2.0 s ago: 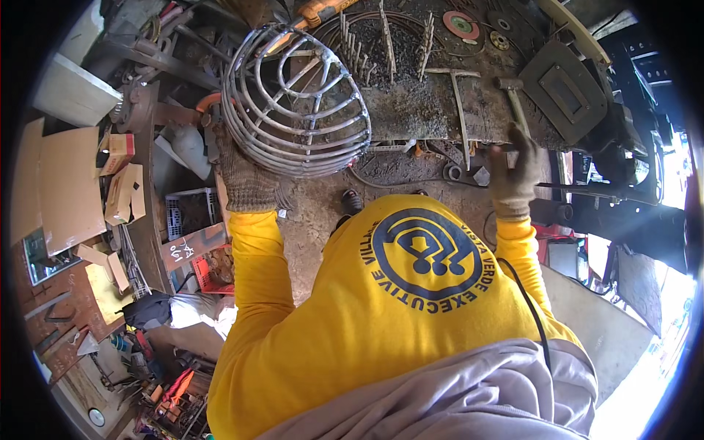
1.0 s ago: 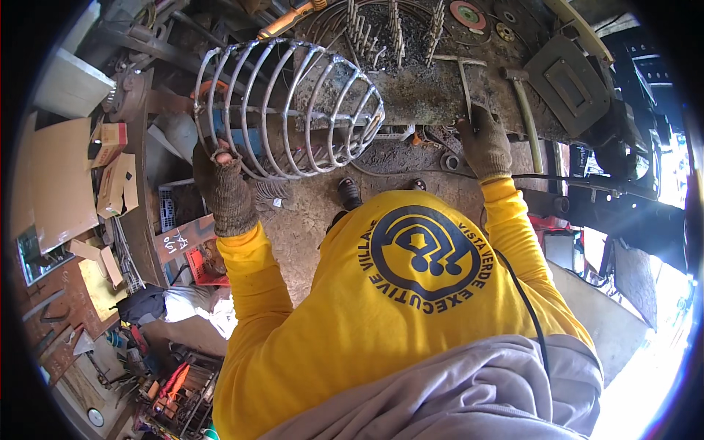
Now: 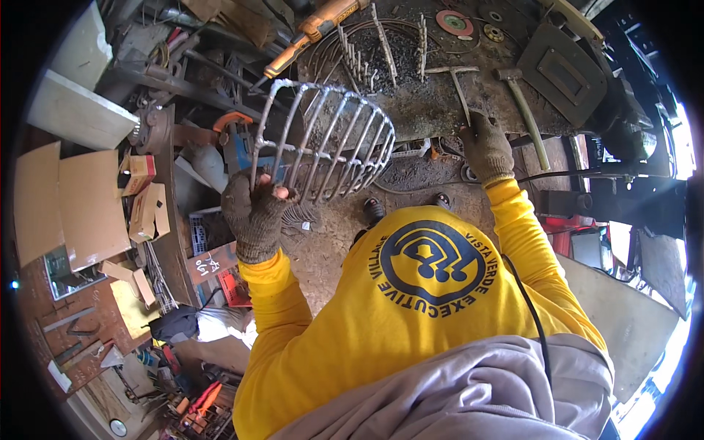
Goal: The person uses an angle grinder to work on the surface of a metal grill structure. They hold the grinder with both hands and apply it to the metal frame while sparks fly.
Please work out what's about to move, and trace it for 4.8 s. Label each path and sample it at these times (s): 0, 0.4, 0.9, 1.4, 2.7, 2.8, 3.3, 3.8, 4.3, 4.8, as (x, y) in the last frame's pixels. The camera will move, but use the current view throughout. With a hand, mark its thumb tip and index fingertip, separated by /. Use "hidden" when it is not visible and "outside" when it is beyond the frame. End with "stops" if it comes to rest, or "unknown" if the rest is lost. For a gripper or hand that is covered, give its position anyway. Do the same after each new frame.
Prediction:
welded metal grill basket: (321, 141) (341, 138) (449, 96) (442, 91) (436, 88) stops
orange angle grinder: (324, 22) (324, 22) (324, 22) (324, 22) (265, 37) (263, 50) (226, 153) (267, 207) (262, 209) (195, 131)
yellow grinding disc: hidden outside outside outside outside (183, 8) (133, 119) (273, 165) (272, 159) (103, 108)
small metal lock nut: hidden hidden hidden hidden outside (178, 10) (132, 121) (279, 165) (277, 160) (94, 115)
left hand: (286, 183)/(263, 179) (307, 165)/(277, 148) (462, 74)/(443, 59) (465, 60)/(458, 41) (274, 49)/(269, 35) (273, 59)/(261, 46) (157, 170)/(171, 101) (279, 198)/(270, 156) (263, 194)/(250, 150) (126, 128)/(180, 81)
right hand: (466, 127)/(472, 114) (484, 127)/(488, 115) (508, 159)/(522, 142) (504, 191)/(510, 174) (331, 179)/(351, 124) (300, 187)/(317, 123) (305, 235)/(292, 192) (270, 162)/(293, 148) (280, 182)/(288, 161) (230, 240)/(220, 194)

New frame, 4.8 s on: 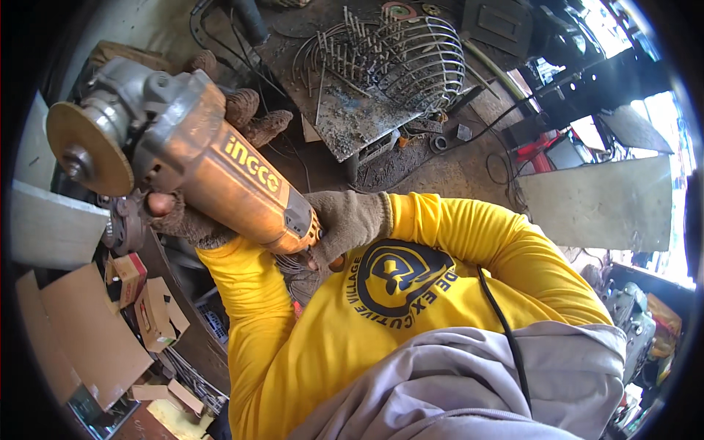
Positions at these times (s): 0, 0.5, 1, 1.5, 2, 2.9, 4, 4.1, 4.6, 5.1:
orange angle grinder: (215, 165) (264, 101) (298, 92) (293, 96) (286, 100) (326, 135) (316, 204) (313, 206) (318, 227) (314, 227)
yellow grinding disc: (88, 151) (152, 66) (204, 28) (196, 37) (187, 46) (295, 76) (327, 125) (325, 130) (317, 144) (310, 157)
small metal lock nut: (75, 164) hidden hidden hidden hidden (274, 85) (325, 127) (324, 132) hidden hidden
left hand: (127, 173)/(184, 105) (318, 130)/(270, 92) (328, 143)/(295, 96) (328, 146)/(292, 100) (328, 148)/(292, 100) (334, 168)/(306, 136) (313, 165)/(302, 132) (320, 170)/(305, 132) (336, 190)/(318, 150) (338, 190)/(321, 160)
right hand: (312, 271)/(269, 231) (330, 205)/(330, 140) (350, 213)/(338, 144) (345, 215)/(332, 151) (345, 214)/(330, 150) (309, 188)/(325, 124) (324, 201)/(323, 179) (334, 171)/(334, 144) (316, 173)/(326, 118) (308, 164)/(325, 123)

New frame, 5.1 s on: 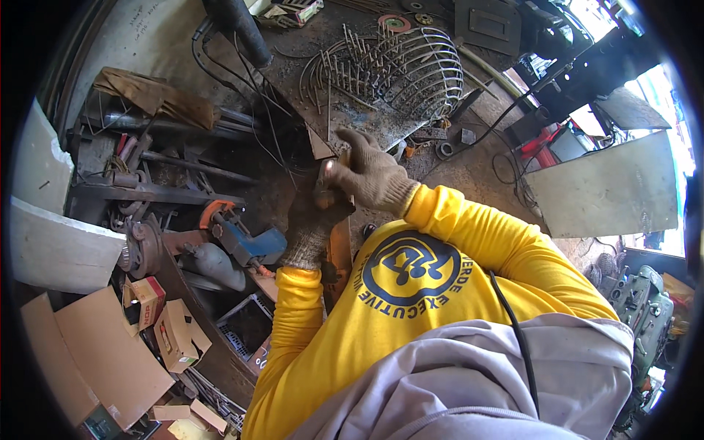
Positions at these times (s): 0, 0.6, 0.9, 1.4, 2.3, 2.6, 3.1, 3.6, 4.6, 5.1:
orange angle grinder: (337, 236) (343, 236) (338, 237) (335, 232) (332, 243) (332, 242) (331, 242) (331, 239) (333, 239) (360, 245)
yellow grinding disc: (328, 170) (346, 156) (339, 161) (325, 170) (329, 183) (329, 182) (329, 184) (335, 175) (349, 27) (345, 33)
left hand: (355, 201)/(336, 174) (359, 196)/(332, 164) (345, 198)/(320, 175) (343, 206)/(340, 172) (339, 217)/(339, 176) (337, 214)/(337, 174) (337, 213)/(338, 173) (333, 211)/(335, 172) (330, 224)/(316, 196) (353, 233)/(330, 208)
right hand: (325, 177)/(337, 137) (327, 153)/(349, 146) (317, 175)/(327, 149) (348, 183)/(338, 157) (349, 191)/(328, 185) (343, 184)/(330, 166) (343, 188)/(323, 182) (353, 134)/(335, 131) (366, 20)/(357, 20) (394, 29)/(372, 25)

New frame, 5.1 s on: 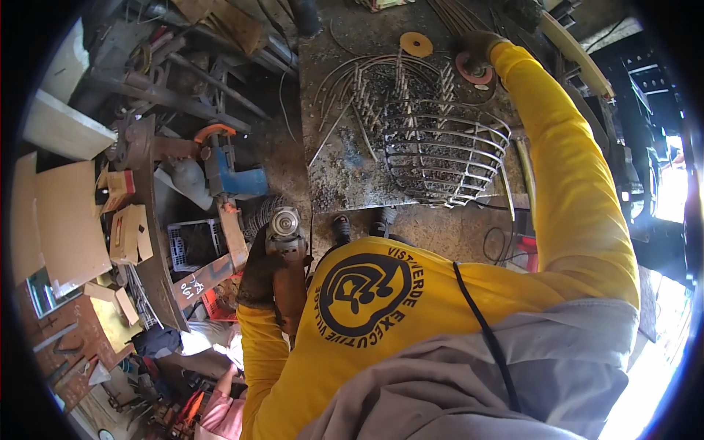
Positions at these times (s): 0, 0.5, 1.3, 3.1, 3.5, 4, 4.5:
orange angle grinder: (288, 273) (282, 269) (290, 275) (280, 289) (269, 270) (243, 271) (247, 270)
red flap disc with green center: (474, 69) (478, 72) (480, 72) (482, 64) (339, 115) (257, 214) (260, 220)
left hand: (285, 263)/(285, 221) (283, 250)/(281, 206) (286, 248)/(287, 206) (276, 274)/(279, 228) (265, 253)/(280, 206) (245, 248)/(263, 202) (253, 245)/(265, 209)
right hand: (472, 69)/(454, 49) (479, 57)/(469, 44) (477, 61)/(459, 45) (492, 57)/(489, 48) (390, 112)/(377, 100) (272, 214)/(283, 212) (291, 221)/(292, 208)

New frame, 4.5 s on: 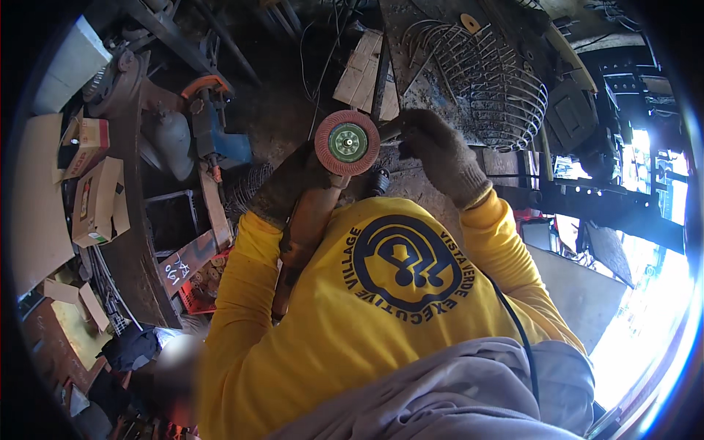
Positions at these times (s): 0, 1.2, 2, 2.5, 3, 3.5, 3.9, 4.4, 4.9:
left hand: (337, 173)/(341, 137) (344, 178)/(346, 137) (347, 171)/(351, 126) (350, 172)/(352, 127) (351, 175)/(355, 128) (348, 176)/(354, 130) (344, 178)/(347, 139) (347, 177)/(348, 136) (346, 181)/(340, 137)
right hand: (403, 141)/(397, 130) (370, 154)/(355, 142) (365, 151)/(356, 134) (360, 158)/(353, 135) (368, 155)/(355, 139) (357, 159)/(358, 134) (362, 151)/(366, 137) (364, 156)/(367, 144) (332, 167)/(348, 110)

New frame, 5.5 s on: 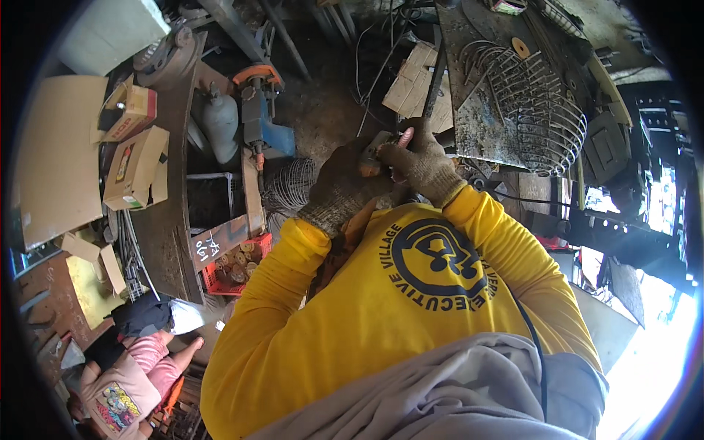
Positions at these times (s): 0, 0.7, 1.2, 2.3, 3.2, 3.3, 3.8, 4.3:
welded metal grill basket: (541, 126) (541, 126) (541, 126) (541, 126) (549, 138) (552, 133) (561, 126) (498, 97)
orange angle grinder: (365, 198) (446, 60) (552, 124) (566, 223) (534, 247) (532, 245) (529, 237) (510, 209)
red flap disc with green center: (405, 139) outside (566, 19) (601, 195) (557, 218) (553, 214) (540, 200) (510, 171)
left hand: (393, 183)/(383, 140) outside (543, 179)/(551, 140) (561, 246)/(570, 233) (587, 132)/(574, 110) (592, 117)/(573, 97) (599, 98)/(603, 94) (547, 68)/(526, 57)
right hand: (380, 152)/(406, 135) (407, 187)/(401, 130) (514, 222)/(529, 184) (559, 223)/(566, 212) (524, 242)/(539, 237) (522, 241)/(537, 236) (515, 235)/(534, 228) (494, 222)/(520, 207)

